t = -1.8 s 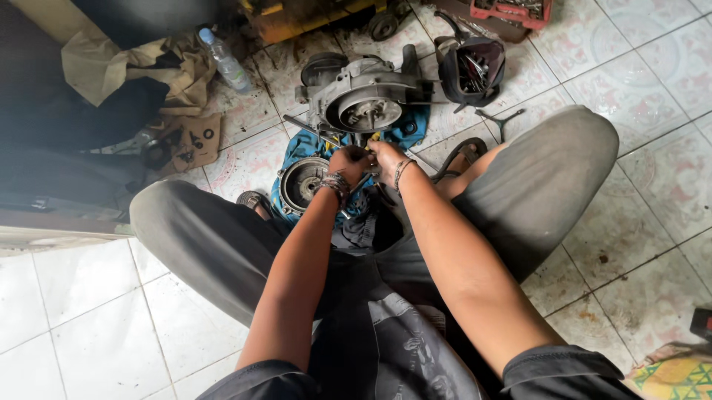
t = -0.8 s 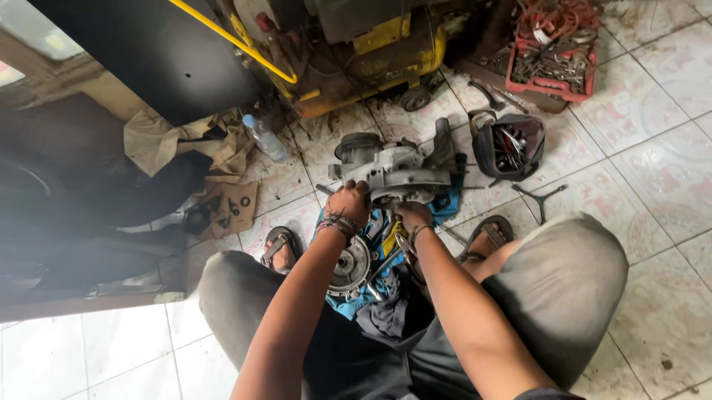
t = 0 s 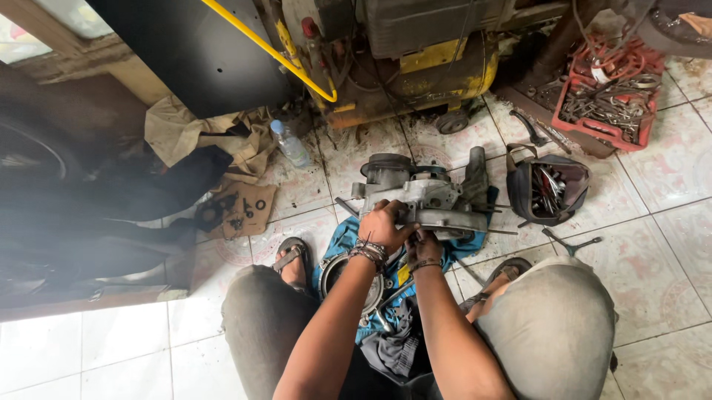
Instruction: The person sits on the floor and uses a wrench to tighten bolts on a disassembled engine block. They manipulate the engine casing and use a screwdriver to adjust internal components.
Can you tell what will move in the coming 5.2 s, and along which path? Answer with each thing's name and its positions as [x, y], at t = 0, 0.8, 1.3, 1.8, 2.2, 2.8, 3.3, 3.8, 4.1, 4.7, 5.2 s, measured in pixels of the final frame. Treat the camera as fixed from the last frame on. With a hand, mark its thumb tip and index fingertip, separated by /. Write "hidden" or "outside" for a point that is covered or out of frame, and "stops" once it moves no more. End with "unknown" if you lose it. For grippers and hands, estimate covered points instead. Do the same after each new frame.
right hand: [420, 220]/[416, 220] [409, 222]/[410, 223] [409, 220]/[411, 225] [409, 219]/[409, 227] [413, 221]/[410, 230] [409, 219]/[410, 229] [408, 220]/[411, 223] [404, 223]/[408, 223] [403, 226]/[406, 224] [401, 230]/[404, 225] [400, 235]/[401, 227]

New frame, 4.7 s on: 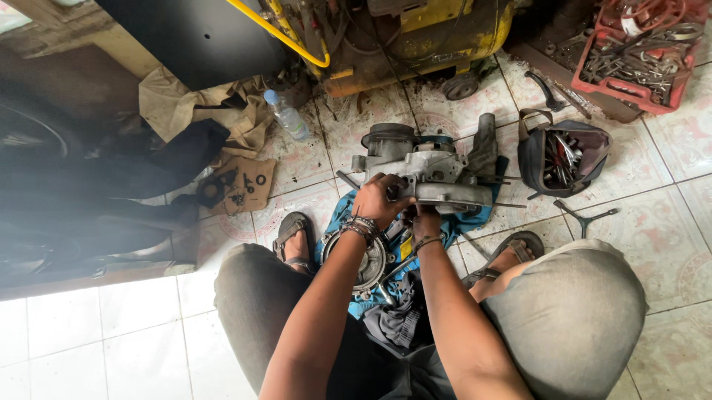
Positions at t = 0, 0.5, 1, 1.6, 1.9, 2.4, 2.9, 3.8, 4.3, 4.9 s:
right hand: [402, 206]/[404, 200] [400, 211]/[402, 203] [402, 214]/[401, 203] [411, 195]/[413, 199] [412, 195]/[409, 204] [407, 198]/[410, 206] [412, 198]/[415, 206] [414, 198]/[416, 207] [415, 197]/[417, 207] [411, 195]/[411, 202]

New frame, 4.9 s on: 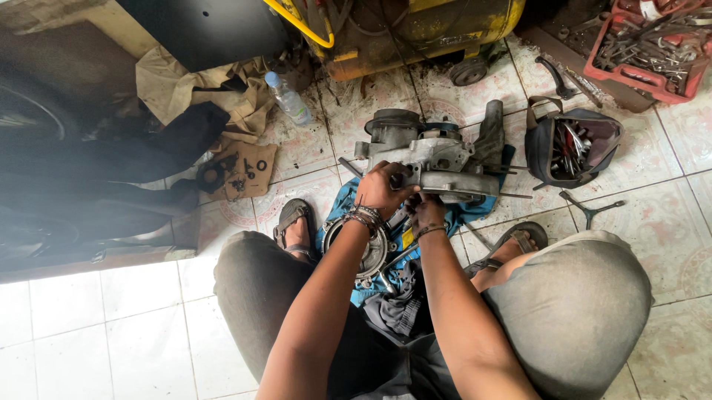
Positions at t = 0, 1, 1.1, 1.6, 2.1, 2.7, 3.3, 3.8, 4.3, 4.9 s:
Y-shaped three-way socket wrench: [590, 212] [590, 212] [590, 212] [590, 212] [590, 212] [590, 212] [590, 212] [590, 212] [580, 217] [514, 244]
left hand: [421, 194]/[411, 179] [419, 193]/[412, 179] [421, 192]/[413, 177] [348, 226]/[340, 219] [355, 239]/[343, 227] [380, 237]/[371, 224] [410, 246]/[402, 233] [449, 249]/[440, 243] [464, 242]/[447, 240] [446, 245]/[438, 242]
right hand: [416, 182]/[415, 190] [418, 187]/[418, 196] [417, 186]/[415, 194] [412, 237]/[416, 237] [424, 255]/[431, 253] [508, 250]/[518, 250] [517, 262]/[518, 266] [572, 214]/[590, 213] [575, 216]/[588, 205] [514, 232]/[514, 250]

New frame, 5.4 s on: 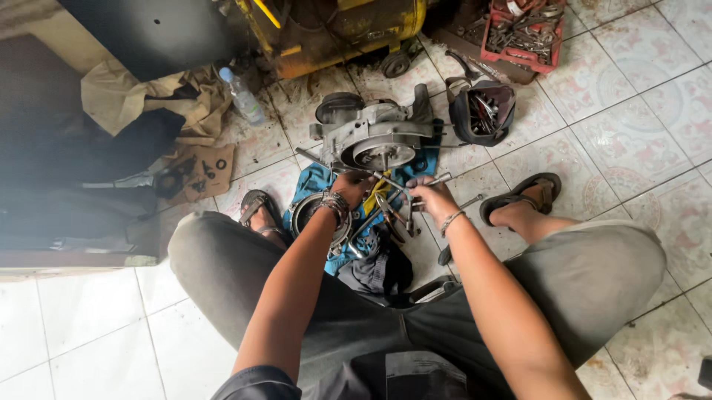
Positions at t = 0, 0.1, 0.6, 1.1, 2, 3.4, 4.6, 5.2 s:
Y-shaped three-way socket wrench: [408, 191] [403, 196] [388, 201] [390, 199] [386, 199] [375, 177] stops
left hand: [376, 182]/[374, 178] [374, 183]/[374, 178] [364, 186]/[362, 188] [354, 190]/[353, 188] [361, 190]/[367, 184] [365, 177]/[362, 173] [355, 182]/[353, 180] [355, 182]/[352, 179]
right hand: [409, 197]/[407, 190] [401, 200]/[399, 192] [383, 202]/[382, 197] [380, 204]/[385, 201] [382, 200]/[382, 193] [368, 175]/[375, 178] [368, 166]/[373, 159] [367, 167]/[373, 160]

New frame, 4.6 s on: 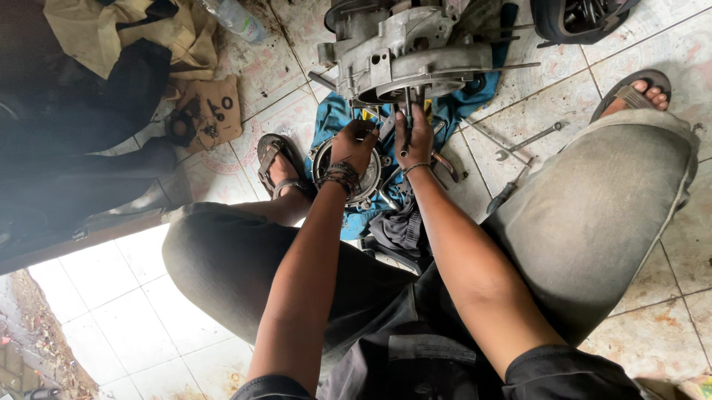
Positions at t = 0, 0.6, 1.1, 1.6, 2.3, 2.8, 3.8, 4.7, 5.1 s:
Y-shaped three-way socket wrench: [408, 120] [407, 120] [407, 121] [395, 124] [410, 124] [399, 123] [401, 116] stops
left hand: [380, 132]/[378, 127] [380, 134]/[377, 127] [381, 134]/[377, 127] [388, 144]/[386, 138] [397, 147]/[396, 144] [390, 133]/[389, 139] [386, 146]/[383, 142] [409, 148]/[396, 136] [390, 137]/[386, 135]
right hand: [396, 109]/[404, 95] [396, 110]/[405, 95] [395, 111]/[405, 95] [397, 104]/[390, 99] [399, 154]/[406, 131] [395, 131]/[398, 124] [393, 145]/[406, 113] [405, 132]/[409, 125] [399, 129]/[408, 130]

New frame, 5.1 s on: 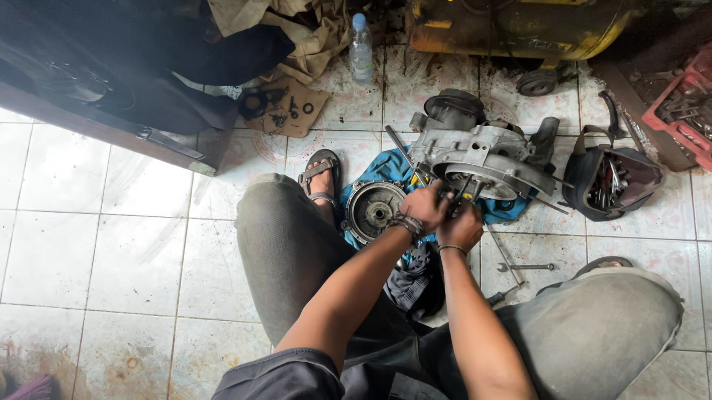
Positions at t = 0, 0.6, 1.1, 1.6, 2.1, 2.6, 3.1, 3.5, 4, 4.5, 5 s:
Y-shaped three-way socket wrench: [458, 198] [463, 194] [464, 197] [461, 193] [459, 195] [463, 197] [455, 209] [459, 216] [463, 225] [471, 208] [465, 205]
left hand: [456, 204]/[448, 201] [441, 197]/[433, 204] [440, 208]/[431, 210] [435, 202]/[426, 209] [438, 174]/[436, 173] [446, 166]/[440, 163] [446, 167]/[440, 161] [515, 201]/[534, 161] [509, 194]/[524, 169] [535, 179]/[528, 158] [513, 138]/[500, 147]
right hand: [451, 203]/[457, 208] [465, 188]/[464, 188] [475, 186]/[460, 189] [472, 187]/[461, 193] [474, 184]/[464, 191] [473, 184]/[463, 190] [460, 207]/[450, 205] [421, 228]/[426, 221] [472, 218]/[465, 221] [477, 201]/[471, 201] [473, 198]/[470, 206]

